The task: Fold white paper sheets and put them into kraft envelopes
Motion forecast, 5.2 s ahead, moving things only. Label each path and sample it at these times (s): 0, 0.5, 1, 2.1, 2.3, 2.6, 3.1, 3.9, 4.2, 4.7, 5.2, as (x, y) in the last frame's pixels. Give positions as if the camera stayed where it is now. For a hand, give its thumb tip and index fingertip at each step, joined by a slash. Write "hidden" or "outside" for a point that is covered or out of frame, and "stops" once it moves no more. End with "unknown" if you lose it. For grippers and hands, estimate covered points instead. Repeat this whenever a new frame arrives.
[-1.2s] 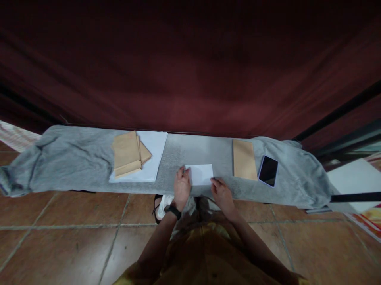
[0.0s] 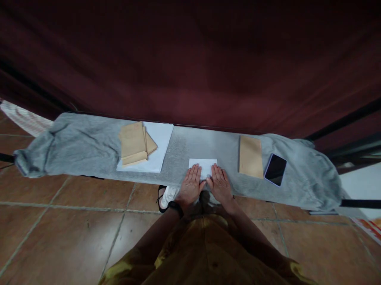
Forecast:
folded white paper: (203, 169) (208, 167) (207, 165) (208, 166) (208, 166) (209, 167) (209, 169) (210, 173) (208, 169) (205, 172) (202, 176)
left hand: (204, 182)/(202, 168) (204, 178)/(203, 166) (211, 175)/(209, 163) (200, 172)/(200, 161) unknown
right hand: (209, 179)/(211, 168) (210, 179)/(213, 167) (212, 183)/(211, 172) (202, 173)/(204, 163) (203, 174)/(204, 163) (205, 174)/(207, 162) (210, 174)/(213, 163) (215, 175)/(216, 164) (200, 177)/(200, 166) (206, 177)/(207, 165) (212, 177)/(215, 166)

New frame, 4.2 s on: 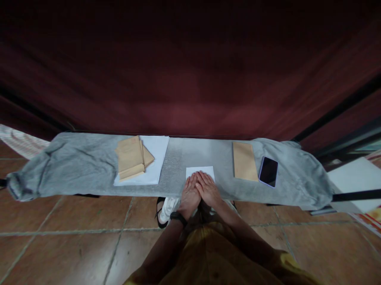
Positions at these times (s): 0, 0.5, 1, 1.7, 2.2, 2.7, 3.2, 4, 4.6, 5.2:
kraft envelope: (130, 157) (130, 157) (130, 157) (130, 157) (130, 157) (130, 157) (128, 157) (167, 172) (189, 176) (204, 189)
left hand: (198, 189)/(201, 176) (199, 188)/(196, 175) (200, 188)/(196, 175) (198, 188)/(192, 175) (207, 185)/(204, 173) (198, 182)/(195, 171) (149, 172)/(147, 162) (184, 182)/(187, 182) (211, 189)/(209, 177) (214, 217)/(216, 177)
right hand: (197, 185)/(197, 174) (203, 184)/(204, 173) (210, 184)/(211, 173) (214, 184)/(214, 174) (215, 183)/(215, 174) (215, 183)/(215, 173) (203, 184)/(201, 175) (198, 188)/(197, 176) (208, 191)/(204, 188) (219, 200)/(214, 200)

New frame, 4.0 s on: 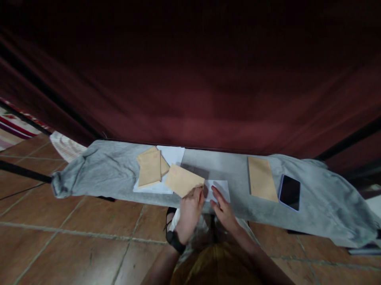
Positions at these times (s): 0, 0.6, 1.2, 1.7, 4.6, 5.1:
kraft envelope: (185, 183) (206, 189) (222, 205) (225, 208) (231, 237) (205, 212)
left hand: (200, 195)/(203, 195) (228, 205)/(226, 191) (231, 236)/(233, 192) (234, 236)/(238, 196) (219, 244)/(232, 227) (200, 222)/(206, 202)
right hand: (214, 202)/(212, 189) (224, 206)/(219, 202) (237, 218)/(230, 217) (242, 219)/(238, 224) unknown

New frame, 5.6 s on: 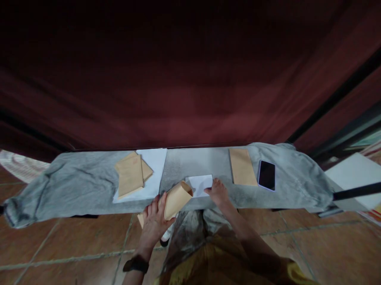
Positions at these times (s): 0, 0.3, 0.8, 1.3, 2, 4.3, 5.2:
folded white paper: (199, 186) (200, 185) (205, 185) (209, 191) (216, 188) hidden hidden
kraft envelope: (168, 205) (168, 204) (172, 204) (174, 204) (184, 199) (196, 183) (197, 175)
left hand: (170, 215)/(164, 194) (171, 215)/(165, 194) (175, 216)/(169, 193) (177, 215)/(171, 194) (185, 211)/(183, 187) (201, 197)/(200, 197) (192, 184)/(191, 177)
right hand: (207, 190)/(212, 184) (211, 186)/(212, 185) (217, 182)/(215, 184) (218, 187)/(214, 189) (217, 188)/(217, 194) (214, 186)/(212, 187) (213, 192)/(209, 189)

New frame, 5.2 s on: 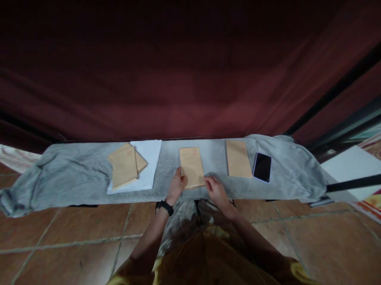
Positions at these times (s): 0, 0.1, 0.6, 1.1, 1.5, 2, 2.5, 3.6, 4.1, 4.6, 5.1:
left hand: (186, 176)/(185, 169) (185, 177)/(183, 169) (189, 184)/(191, 178) (192, 152)/(190, 145) (197, 161)/(198, 153) (197, 176)/(200, 169) (187, 170)/(187, 168) (188, 171)/(186, 166) (192, 187)/(193, 180) (190, 186)/(193, 183) (204, 170)/(204, 162)
right hand: (207, 184)/(203, 181) (205, 184)/(200, 182) (202, 186)/(197, 182) (204, 183)/(199, 179) (205, 182)/(199, 179) (207, 181)/(201, 178) (203, 169)/(200, 169) (203, 167)/(199, 165) (204, 188)/(200, 184) (204, 184)/(201, 185) (204, 183)/(201, 184)

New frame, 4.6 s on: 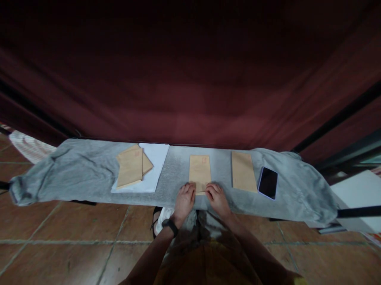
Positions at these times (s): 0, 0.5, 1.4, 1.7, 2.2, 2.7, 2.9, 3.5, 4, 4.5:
left hand: (193, 193)/(197, 191) (208, 179)/(210, 170) (206, 179)/(207, 173) (206, 200)/(205, 186) (207, 208)/(208, 193) (206, 206)/(208, 192) (206, 206)/(208, 192) (198, 202)/(204, 190) (211, 175)/(209, 164) (213, 169)/(210, 160)
right hand: (207, 193)/(205, 194) (208, 192)/(204, 193) (208, 190)/(204, 189) (209, 191)/(204, 188) (204, 183)/(200, 177) (203, 168)/(205, 161) (204, 176)/(204, 169) (204, 207)/(204, 193) stops

